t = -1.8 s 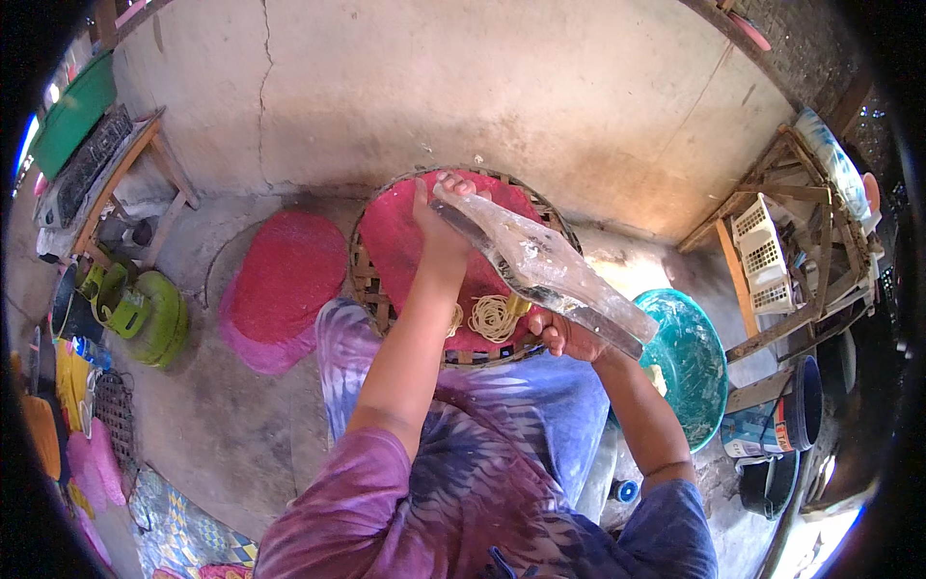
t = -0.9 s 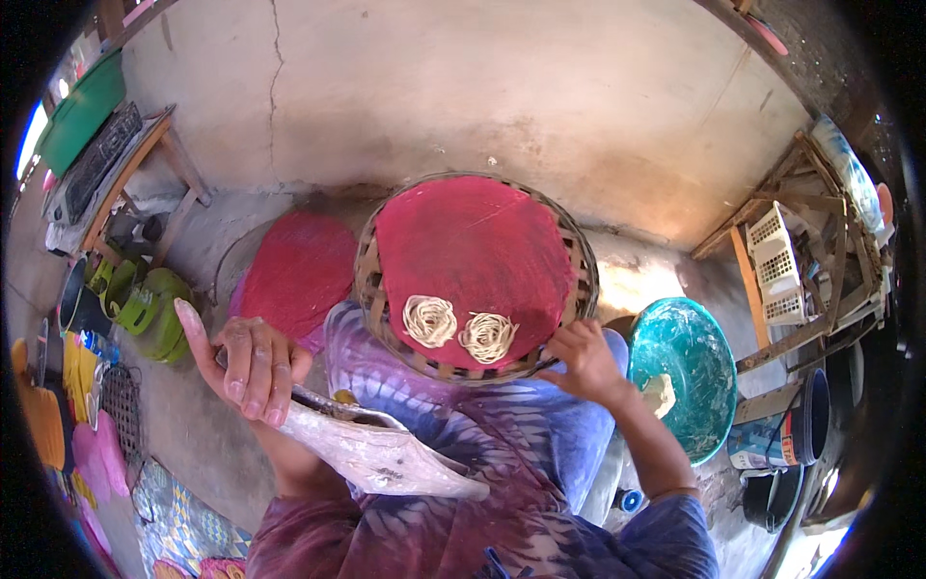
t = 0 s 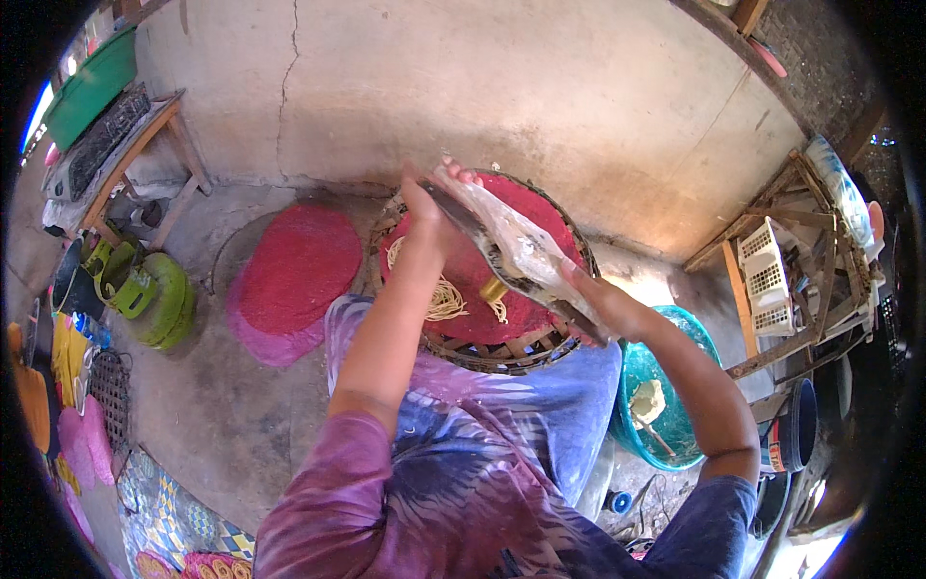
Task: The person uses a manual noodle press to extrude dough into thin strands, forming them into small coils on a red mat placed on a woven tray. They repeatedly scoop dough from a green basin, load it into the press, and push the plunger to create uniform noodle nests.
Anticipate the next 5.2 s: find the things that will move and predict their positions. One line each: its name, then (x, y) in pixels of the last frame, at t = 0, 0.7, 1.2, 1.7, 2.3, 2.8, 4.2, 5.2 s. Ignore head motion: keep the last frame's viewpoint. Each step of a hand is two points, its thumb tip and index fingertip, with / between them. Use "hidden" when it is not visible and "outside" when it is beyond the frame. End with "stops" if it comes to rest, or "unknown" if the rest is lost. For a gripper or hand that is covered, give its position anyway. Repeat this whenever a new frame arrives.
noodle press body with brass barrel: (506, 278) (526, 290) (511, 297) (516, 266) (558, 267) (563, 271) (641, 318) (639, 316)
wooden press plunger: (524, 246) (543, 270) (525, 271) (539, 248) (576, 250) (577, 257) (661, 327) (657, 325)
left hand: (408, 163)/(445, 169) (429, 175)/(456, 190) (406, 185)/(419, 200) (410, 138)/(443, 161) (461, 164)/(493, 172) (475, 166)/(507, 179) (441, 286)/(447, 274) (440, 311)/(442, 301)
right hand: (570, 266)/(562, 322) (596, 283)/(590, 338) (573, 267)/(524, 288) (596, 258)/(568, 299) (612, 261)/(612, 307) (616, 270)/(614, 317) (644, 360)/(609, 349) (644, 354)/(611, 347)

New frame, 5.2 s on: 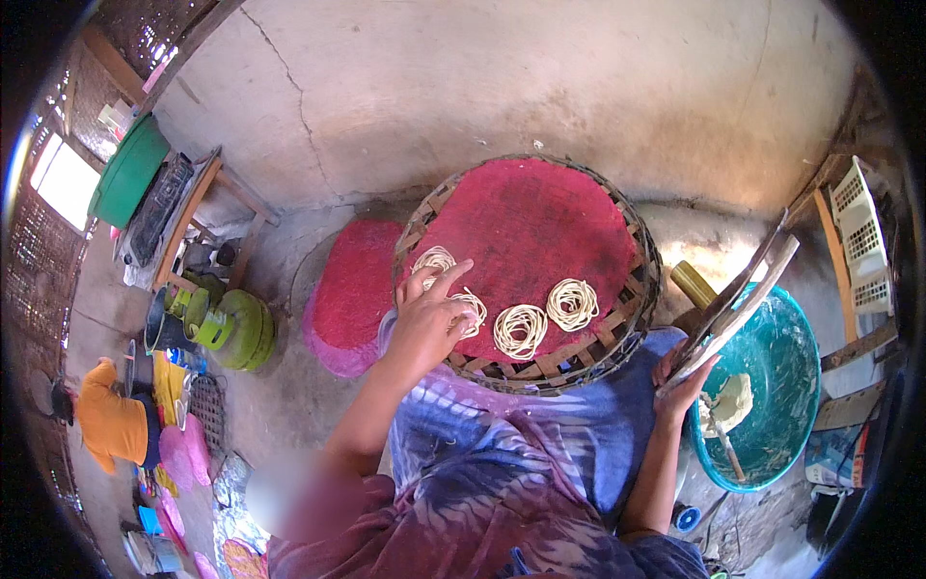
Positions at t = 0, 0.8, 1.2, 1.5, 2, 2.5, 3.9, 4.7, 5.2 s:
noodle press body with brass barrel: (713, 307) (719, 297) (722, 304) (732, 306) (732, 307) (727, 305) (711, 306) (523, 448) (474, 347)
wooden press plunger: (735, 317) (738, 310) (739, 319) (750, 317) (749, 320) (743, 319) (735, 312) (476, 472) (752, 407)
woven tray with red mat: (527, 271) (527, 271) (525, 270) (530, 261) (501, 259) stops
left hand: (469, 326)/(472, 313) (422, 293)/(425, 272) (511, 377)/(486, 363) (500, 349)/(493, 331) (390, 244)/(381, 235) (408, 261)/(404, 252) (385, 380)/(380, 356) (550, 456)/(563, 444) (501, 374)/(503, 352)
right hand: (719, 356)/(681, 346) (722, 353)/(683, 343) (724, 352)/(686, 343) (730, 356)/(691, 346) (731, 354)/(694, 340) (730, 351)/(692, 338) (721, 358)/(677, 354) (498, 489)/(453, 432) (826, 286)/(836, 248)

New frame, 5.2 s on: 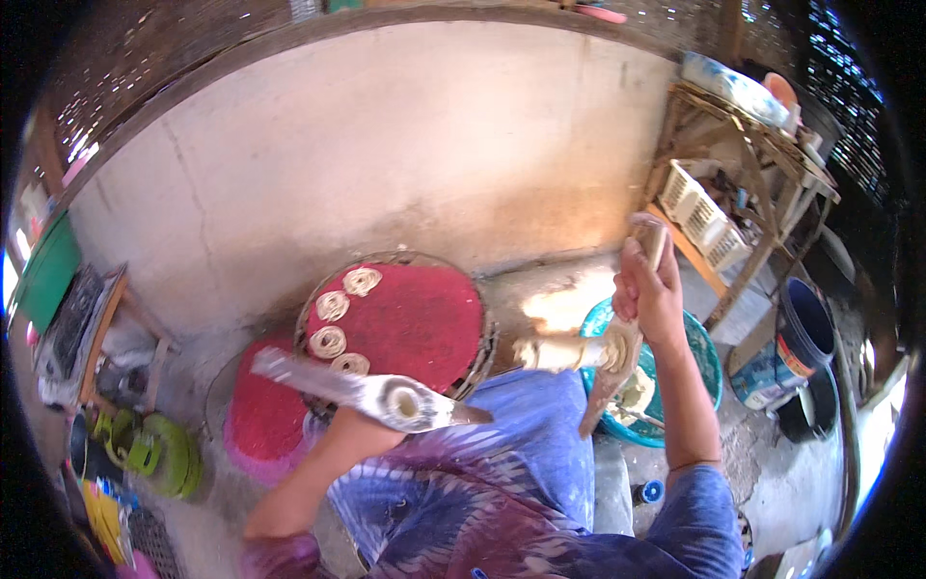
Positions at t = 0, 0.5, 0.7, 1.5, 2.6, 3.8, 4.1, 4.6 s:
noodle press body with brass barrel: (394, 401) (441, 345) (423, 322) (501, 269) (472, 272) (478, 284) (490, 303) (491, 293)
wooden press plunger: (613, 347) (543, 345) (527, 356) (552, 338) (536, 338) (451, 280) (422, 260) (383, 313)
dough spatula: (642, 417) (642, 417) (622, 401) (567, 431) (591, 408) (618, 391) (635, 395) (596, 283)
left hand: (422, 416)/(418, 399) (456, 344)/(460, 328) (449, 328)/(441, 331) (529, 276)/(524, 269) (494, 269)/(487, 269) (500, 282)/(489, 262) (500, 300)/(490, 284) (520, 304)/(510, 287)
right hand: (624, 250)/(625, 226) (603, 351)/(573, 353) (625, 406)/(632, 405) (609, 455)/(595, 437) (609, 436)/(591, 429) (617, 409)/(615, 413) (647, 410)/(641, 404) (619, 312)/(609, 297)

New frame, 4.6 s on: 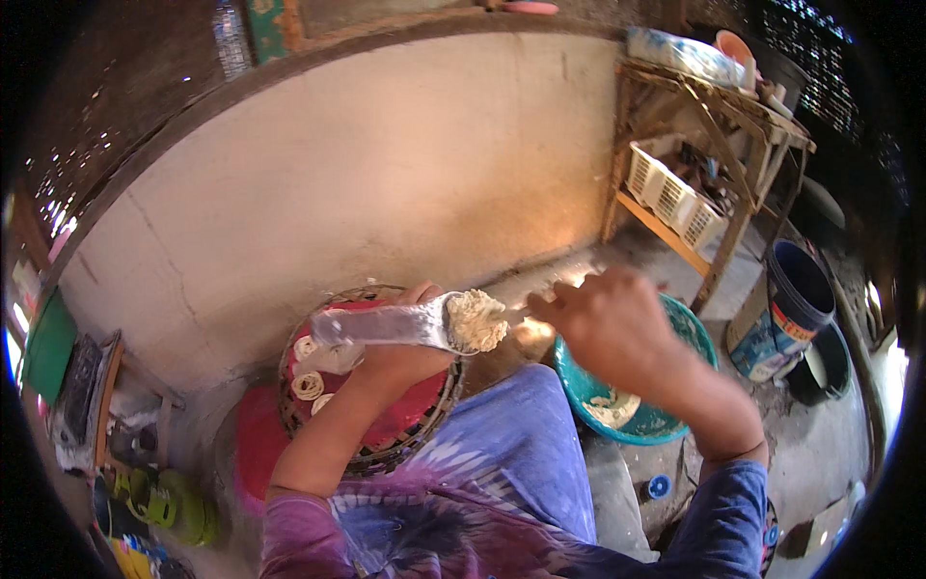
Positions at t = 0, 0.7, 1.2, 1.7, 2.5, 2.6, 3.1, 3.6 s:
noodle press body with brass barrel: (434, 324) (312, 370) (275, 348) (291, 365) (307, 358) (308, 352) (293, 350) (156, 454)
wooden press plunger: (333, 359) (225, 430) (229, 429) (226, 439) (254, 442) (256, 436) (247, 428) (256, 486)
dough spatula: (509, 313) (331, 388) (314, 357) (322, 364) (319, 318) (309, 342) (353, 387) (626, 416)
left hand: (466, 330)/(452, 315) (332, 356)/(312, 343) (306, 339)/(285, 324) (309, 354)/(295, 341) (321, 354)/(304, 335) (322, 350)/(306, 332) (308, 342)/(293, 333) (161, 451)/(160, 445)
right hand: (564, 328)/(551, 313) (428, 374)/(393, 351) (440, 345)/(401, 324) (452, 347)/(409, 320) (405, 370)/(376, 327) (388, 398)/(362, 353) (420, 423)/(404, 400) (558, 392)/(548, 387)

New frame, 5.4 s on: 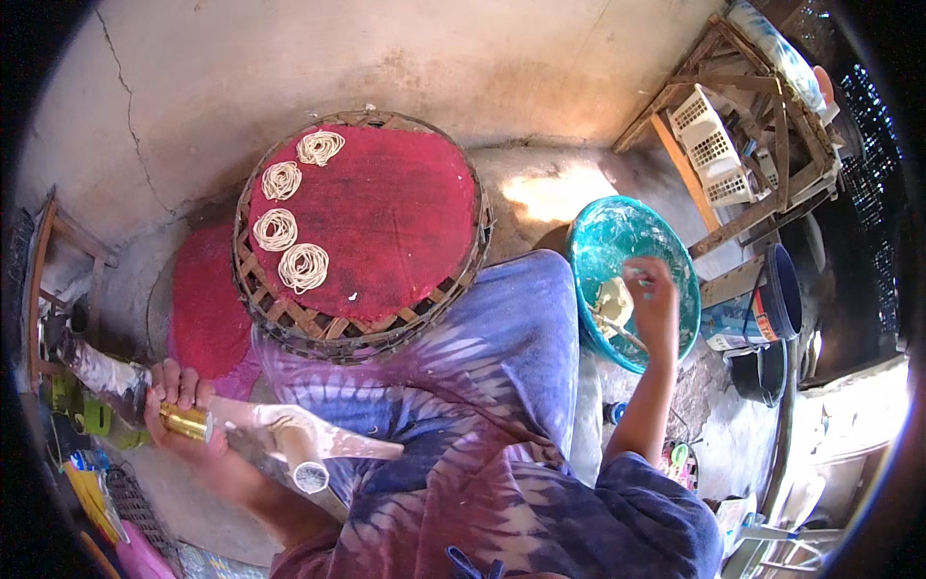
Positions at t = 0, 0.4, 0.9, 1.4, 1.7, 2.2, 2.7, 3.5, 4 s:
noodle press body with brass barrel: (145, 398) (203, 349) (379, 380) (376, 351) (365, 230) (335, 247) (352, 256) (402, 216) (402, 226)
wooden press plunger: (297, 437) (439, 349) (400, 331) (436, 259) (397, 170) (345, 196) (364, 208) (409, 175) (412, 185)
left hand: (152, 393)/(162, 395) (239, 334)/(227, 308) (433, 403)/(429, 360) (197, 203)/(301, 134) (242, 127)/(288, 93) (204, 164)/(226, 144) (216, 168)/(241, 153) (267, 136)/(294, 125) (262, 133)/(290, 125)
right hand: (619, 284)/(621, 273) (486, 323)/(435, 379) (458, 403)/(446, 285) (568, 296)/(474, 369) (473, 175)/(442, 255) (410, 214)/(407, 240) (427, 227)/(447, 282) (478, 186)/(485, 226) (488, 200)/(501, 254)

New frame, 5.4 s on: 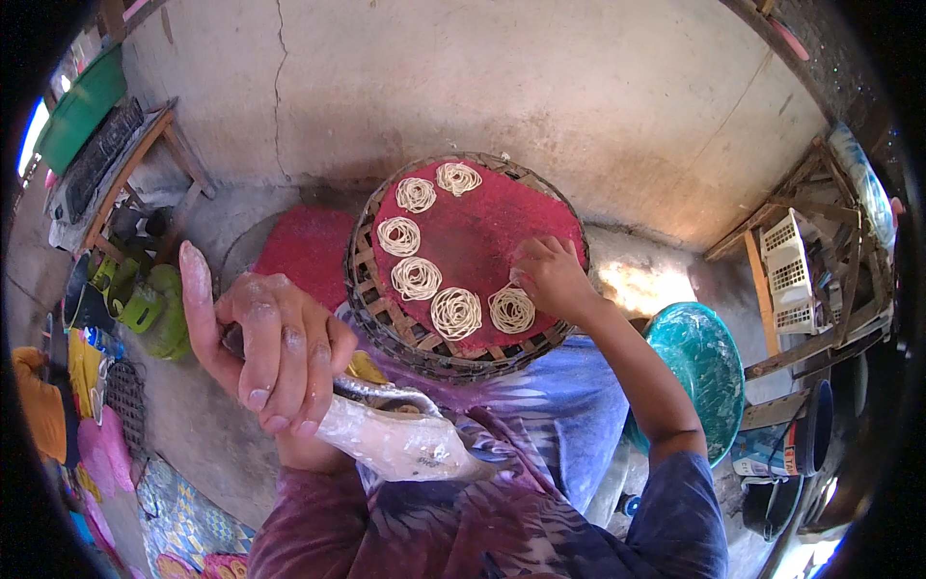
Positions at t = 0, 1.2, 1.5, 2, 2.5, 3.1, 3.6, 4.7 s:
noodle press body with brass barrel: (383, 397) (578, 249) (569, 252) (545, 244) (506, 239) (521, 250) (531, 236) (632, 275)
wooden press plunger: (398, 440) (593, 226) (584, 228) (555, 220) (514, 211) (531, 219) (545, 205) (662, 262)
left hand: (181, 238)/(244, 399) (479, 126)/(504, 135) (474, 125)/(498, 135) (449, 125)/(465, 142) (406, 127)/(422, 138) (420, 141)/(428, 154) (510, 191)/(510, 200) (482, 319)/(477, 302)
right hand: (520, 281)/(517, 273) (629, 237)/(627, 286) (623, 245)/(615, 282) (592, 235)/(585, 271) (556, 218)/(562, 266) (570, 229)/(575, 269) (588, 227)/(579, 262) (674, 312)/(630, 326)

